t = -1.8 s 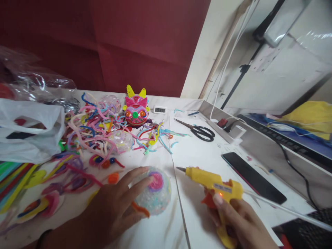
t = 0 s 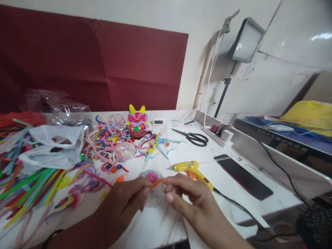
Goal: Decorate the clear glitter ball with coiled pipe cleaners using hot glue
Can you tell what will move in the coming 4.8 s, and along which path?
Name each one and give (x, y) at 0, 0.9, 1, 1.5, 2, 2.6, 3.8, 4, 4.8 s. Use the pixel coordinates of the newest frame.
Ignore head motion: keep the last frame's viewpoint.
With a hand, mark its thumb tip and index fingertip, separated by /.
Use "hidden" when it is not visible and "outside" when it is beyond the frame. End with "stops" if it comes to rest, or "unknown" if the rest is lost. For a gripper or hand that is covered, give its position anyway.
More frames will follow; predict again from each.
long orange pipe cleaner: (157, 183) (160, 187) (158, 189) (157, 191) (199, 200) (198, 192) (213, 191) (211, 184) (205, 163)
left hand: (148, 188)/(145, 204) (147, 176)/(152, 175) (147, 179)/(153, 176) (145, 181)/(154, 171) (146, 184)/(154, 172) (145, 186)/(153, 173) (146, 185)/(154, 174) (145, 186)/(154, 175) (147, 185)/(157, 180)
right hand: (168, 192)/(162, 188) (168, 192)/(162, 193) (166, 194)/(160, 194) (164, 198)/(157, 192) (164, 195)/(158, 192) (161, 195)/(157, 194) (166, 181)/(159, 179) stops

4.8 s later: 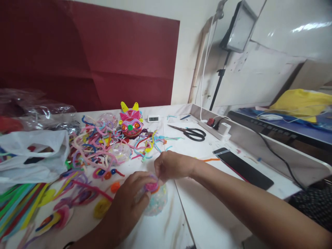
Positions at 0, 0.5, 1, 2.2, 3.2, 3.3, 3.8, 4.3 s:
long orange pipe cleaner: (206, 160) (207, 159) (198, 152) (193, 147) (211, 166) (211, 165) (208, 162) (206, 160)
clear glitter ball: (155, 196) (158, 196) (158, 195) hidden (150, 196) (149, 196) stops
left hand: (146, 191)/(156, 184) (145, 198)/(160, 189) (149, 197)/(162, 191) unknown
right hand: (165, 185)/(159, 181) (164, 184)/(159, 181) (166, 181)/(159, 183) (162, 179)/(152, 174) (159, 185)/(157, 179) stops

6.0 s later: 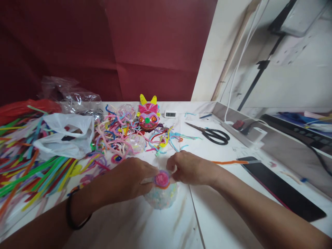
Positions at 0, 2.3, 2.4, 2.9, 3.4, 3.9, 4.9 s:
long orange pipe cleaner: (224, 163) (192, 165) stops
right hand: (175, 179)/(170, 174) (165, 194)/(160, 191) (165, 194)/(160, 191) (164, 195)/(160, 191) (162, 197)/(159, 193) (162, 197)/(158, 194) (163, 197)/(161, 195)

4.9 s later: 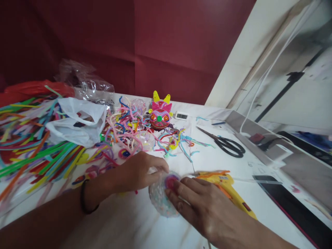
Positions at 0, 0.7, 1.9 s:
long orange pipe cleaner: (209, 174) (212, 175) (229, 171)
clear glitter ball: (165, 196) (165, 198) (172, 194)
left hand: (160, 174)/(166, 180) (160, 184)/(166, 184) (167, 192)/(170, 180)
right hand: (175, 205)/(171, 202) (179, 203)/(172, 195) (185, 179)/(179, 182)

